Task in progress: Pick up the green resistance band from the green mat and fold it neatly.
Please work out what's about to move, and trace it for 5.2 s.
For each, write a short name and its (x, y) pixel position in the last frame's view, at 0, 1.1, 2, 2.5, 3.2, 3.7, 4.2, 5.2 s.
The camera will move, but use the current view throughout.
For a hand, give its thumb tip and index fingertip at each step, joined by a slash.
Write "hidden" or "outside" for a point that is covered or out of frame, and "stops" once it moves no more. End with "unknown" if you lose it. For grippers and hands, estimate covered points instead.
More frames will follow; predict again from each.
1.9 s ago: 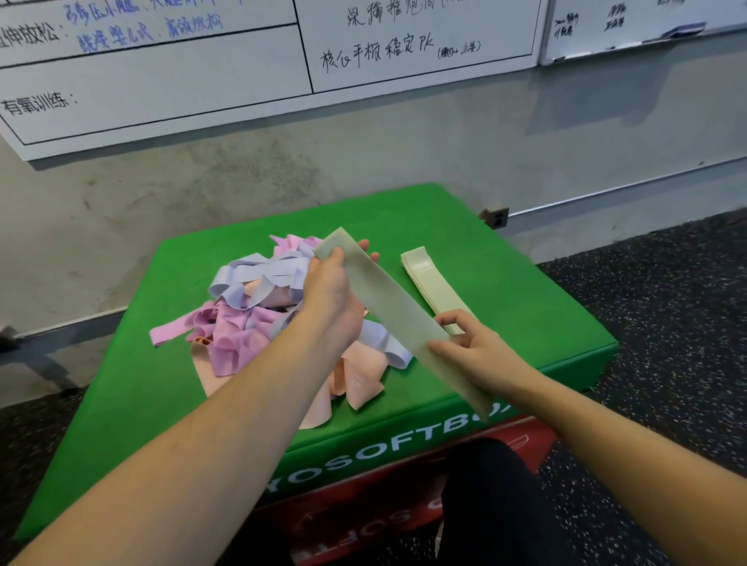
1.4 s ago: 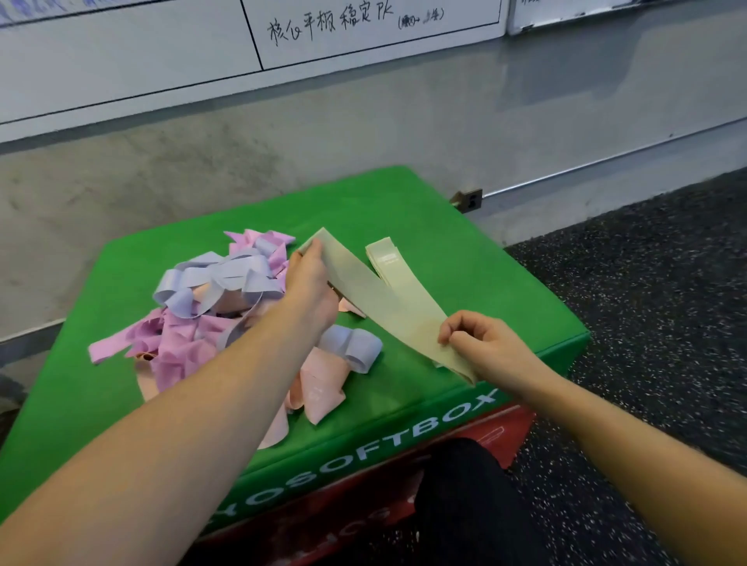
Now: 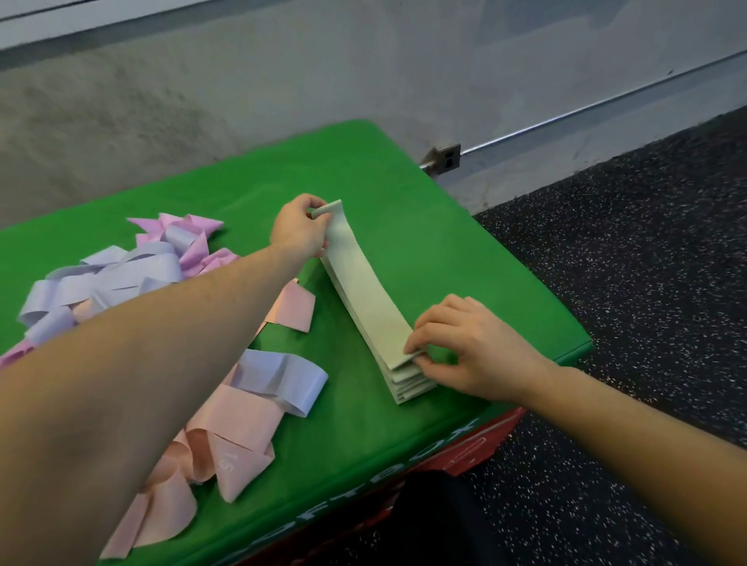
light green resistance band: (366, 289) (352, 266) stops
light green resistance band: hidden hidden hidden hidden hidden (74, 274) (109, 272) (74, 278)
left hand: (325, 213)/(325, 210) (267, 275)/(271, 266) (87, 335)/(96, 307) (9, 341)/(7, 330) (20, 332)/(12, 308) (25, 354)/(29, 281) (39, 357)/(49, 333) (38, 356)/(32, 323)
right hand: (415, 360)/(408, 352) (369, 340)/(350, 327) (169, 274)/(153, 261) (142, 294)/(115, 245) (136, 275)/(141, 242) (62, 332)/(63, 320) (165, 267)/(146, 249) (125, 264)/(138, 266)

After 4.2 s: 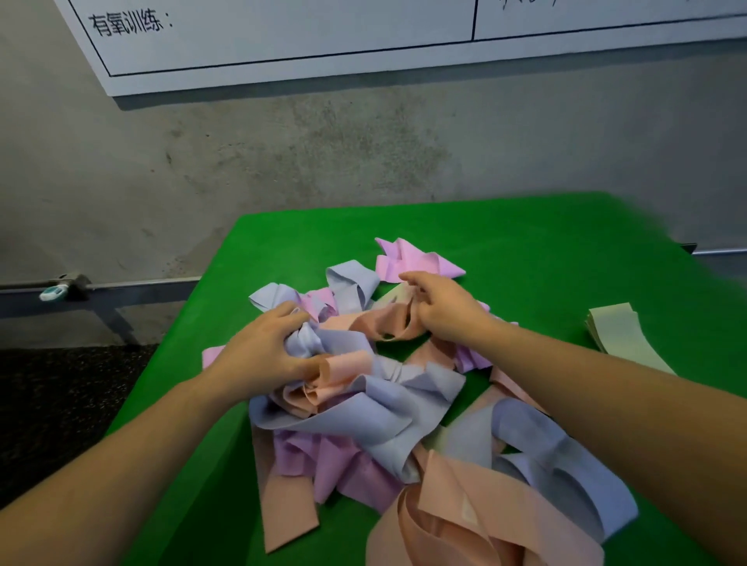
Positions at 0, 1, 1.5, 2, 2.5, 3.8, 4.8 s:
light green resistance band: (397, 295) (392, 298) (443, 307) (533, 267) hidden hidden hidden
left hand: (323, 362)/(318, 334) (321, 360)/(318, 323) (385, 372)/(365, 299) (370, 352)/(356, 321) (595, 449)/(563, 365) (540, 564)/(603, 527) outside
right hand: (424, 301)/(404, 275) (403, 289)/(416, 296) (440, 257)/(463, 261) (551, 109)/(548, 67) outside/(739, 122) outside outside

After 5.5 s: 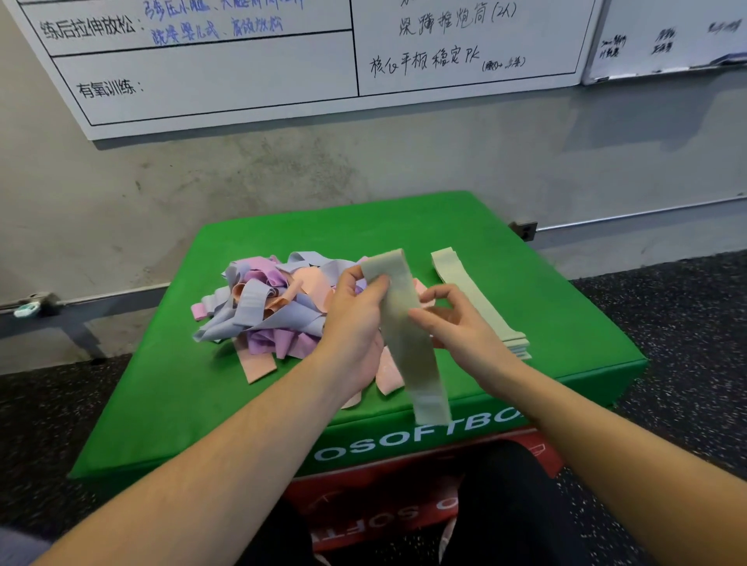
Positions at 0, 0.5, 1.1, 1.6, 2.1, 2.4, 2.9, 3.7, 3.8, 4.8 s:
light green resistance band: (411, 338) (438, 313) (460, 299) (477, 275) (475, 292) (477, 293) (474, 299) stops
left hand: (386, 277)/(386, 269) (401, 255)/(401, 247) (407, 231)/(413, 233) (434, 223)/(428, 221) (442, 245)/(436, 241) (445, 248)/(441, 244) (445, 258)/(439, 247) (428, 265)/(432, 257) (410, 276)/(415, 269) (315, 341)/(316, 325)
right hand: (404, 312)/(415, 306) (444, 358)/(443, 346) (500, 344)/(498, 336) (521, 317)/(513, 307) (505, 330)/(502, 331) (510, 334)/(499, 336) (504, 332)/(500, 335) (503, 318)/(493, 305) (496, 321)/(489, 298) (358, 336)/(374, 348)

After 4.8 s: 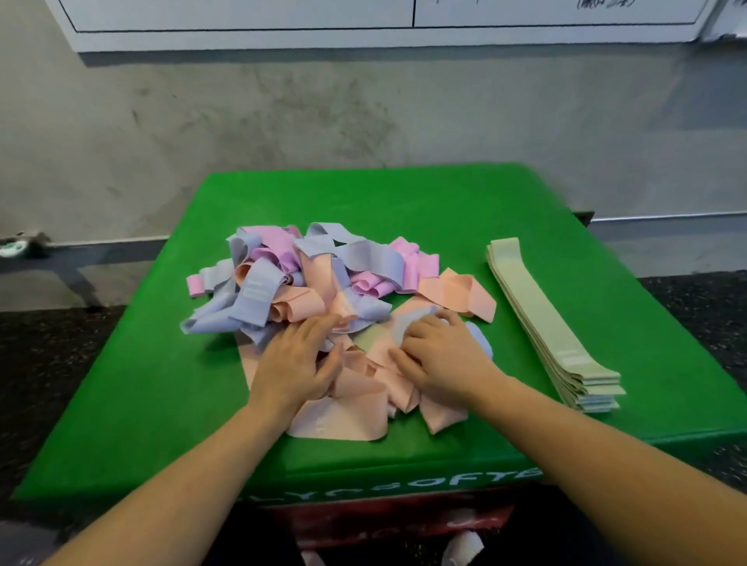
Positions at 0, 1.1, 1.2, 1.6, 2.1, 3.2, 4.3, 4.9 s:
light green resistance band: (369, 337) (389, 325) (391, 323) (380, 339) (380, 314) (448, 289) (465, 449) (513, 426)
left hand: (339, 348)/(340, 323) (331, 347)/(345, 322) (330, 347)/(339, 326) (324, 340)/(327, 331) (336, 335)/(340, 331) (390, 257)/(408, 260) (464, 336)/(504, 354) (526, 342)/(545, 332)
right hand: (394, 349)/(410, 361) (386, 329)/(391, 335) (407, 320)/(405, 323) (389, 350)/(392, 339) (403, 307)/(400, 317) (523, 190)/(535, 212) (511, 353)/(531, 354) (553, 329)/(581, 329)

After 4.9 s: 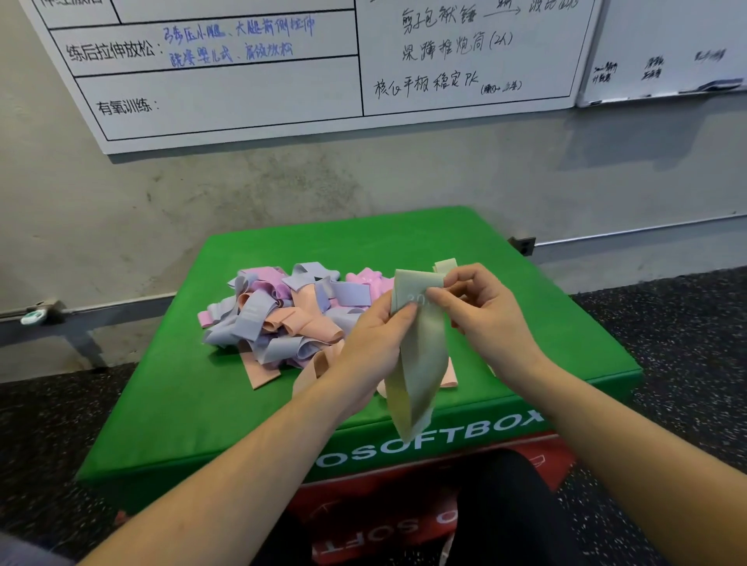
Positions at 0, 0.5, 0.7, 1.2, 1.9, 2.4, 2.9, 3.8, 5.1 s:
light green resistance band: (417, 354) (434, 304) (457, 322) (469, 304) (480, 285) (472, 310) (472, 313) (461, 316) (512, 327)
stack of light green bands: (446, 270) (446, 270) (446, 270) (446, 270) (446, 270) (446, 270) (446, 270) (501, 279) (533, 299)
left hand: (418, 302)/(429, 296) (415, 256)/(438, 261) (417, 256)/(438, 256) (441, 242)/(441, 244) (452, 243)/(448, 242) (454, 263)/(449, 258) (454, 273)/(451, 266) (441, 276)/(456, 263) (469, 302)/(468, 292)
right hand: (429, 292)/(442, 288) (452, 334)/(441, 334) (464, 324)/(454, 339) (492, 330)/(494, 329) (506, 308)/(507, 298) (490, 339)/(497, 327) (492, 341)/(509, 344) (488, 356)/(502, 338) (573, 345)/(571, 324)

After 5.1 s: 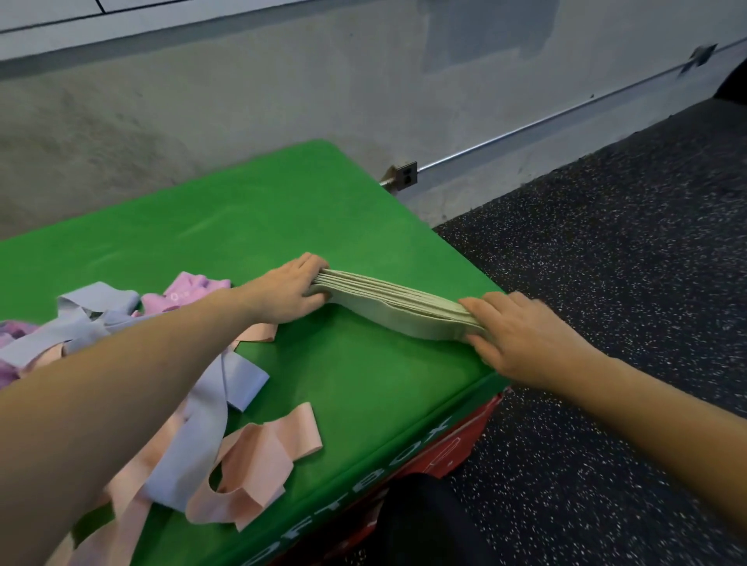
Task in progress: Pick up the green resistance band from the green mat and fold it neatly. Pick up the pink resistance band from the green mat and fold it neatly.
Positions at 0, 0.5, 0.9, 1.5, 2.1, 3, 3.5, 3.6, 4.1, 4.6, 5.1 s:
light green resistance band: (391, 317) (398, 317) (394, 302) (362, 212) (351, 225) stops
stack of light green bands: (394, 306) (400, 308) (398, 292) (362, 217) (353, 231) stops
peach-pink resistance band: (257, 333) (257, 333) (257, 333) (257, 333) (257, 333) (257, 333) (248, 321) (245, 324) (248, 341) (222, 413) (198, 519)
peach-pink resistance band: (254, 466) (254, 466) (254, 466) (254, 466) (254, 466) (254, 466) (242, 451) (220, 417) (185, 369) hidden hidden
left hand: (332, 293)/(329, 276) (328, 291)/(325, 277) (319, 268)/(317, 258) (319, 174)/(313, 162) (314, 181)/(303, 175) (265, 396)/(268, 360) (262, 427)/(249, 423) (228, 398)/(221, 397) (133, 340)/(146, 342) (143, 338)/(192, 331) (94, 376)/(109, 353)
right hand: (465, 333)/(460, 296) (477, 337)/(458, 289) (478, 324)/(464, 290) (403, 250)/(404, 238) (402, 224)/(416, 207) (302, 338)/(302, 309) (290, 297)/(284, 290) (292, 298)/(280, 288) (237, 286)/(207, 267) (186, 301)/(145, 273) (145, 491)/(204, 421)

